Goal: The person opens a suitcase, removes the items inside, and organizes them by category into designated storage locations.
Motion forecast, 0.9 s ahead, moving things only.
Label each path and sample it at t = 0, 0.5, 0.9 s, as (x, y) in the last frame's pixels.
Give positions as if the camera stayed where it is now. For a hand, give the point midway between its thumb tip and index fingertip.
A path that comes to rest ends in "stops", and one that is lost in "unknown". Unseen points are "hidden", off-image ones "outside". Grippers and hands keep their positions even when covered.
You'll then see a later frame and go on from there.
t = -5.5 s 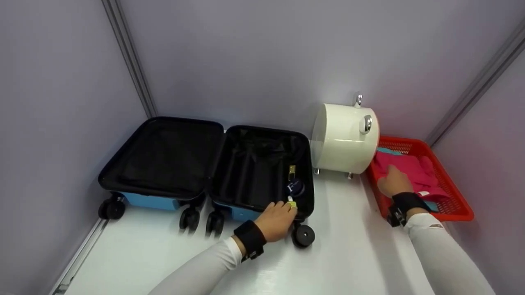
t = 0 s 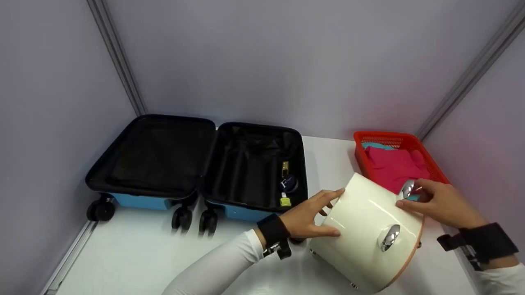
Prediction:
cream round cosmetic organizer: (367, 234) (376, 225) (370, 224)
left hand: (342, 209) (341, 193) (346, 203)
right hand: (401, 198) (413, 212) (403, 224)

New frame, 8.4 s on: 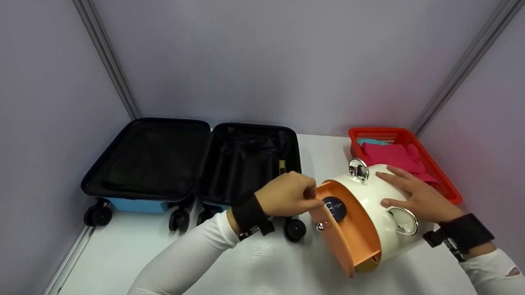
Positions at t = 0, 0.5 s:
left hand: (318, 201) (322, 228)

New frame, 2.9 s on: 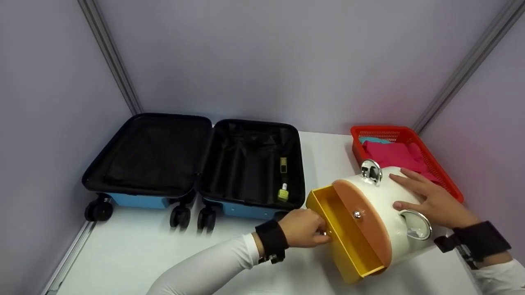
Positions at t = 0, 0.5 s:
left hand: (323, 236) (313, 188)

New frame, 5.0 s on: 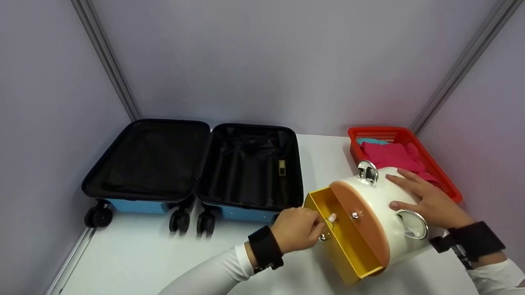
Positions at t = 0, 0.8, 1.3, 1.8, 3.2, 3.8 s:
gray-green drawer: hidden (346, 257) (346, 257) (344, 253) (334, 253) (332, 250)
left hand: (320, 224) (341, 228) (334, 238) (331, 239) (319, 244) (298, 162)

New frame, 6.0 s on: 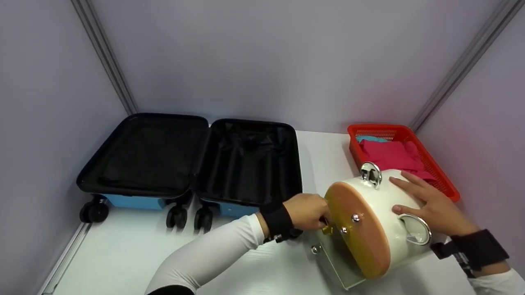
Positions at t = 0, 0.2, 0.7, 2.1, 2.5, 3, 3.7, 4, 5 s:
gray-green drawer: (334, 253) (334, 253) (334, 253) (334, 253) (334, 253) (332, 248) (339, 243) (341, 250) (340, 248)
gold and black lipstick: (326, 227) (330, 238) (333, 258) (329, 250) (329, 250) (329, 250) hidden hidden hidden
left hand: (323, 223) (328, 234) (331, 247) (326, 225) (315, 237) (312, 249) (329, 240) (331, 239) (359, 180)
right hand: (389, 192) (390, 193) (390, 193) (390, 193) (391, 193) (391, 192) (390, 192) (390, 192) (405, 200)

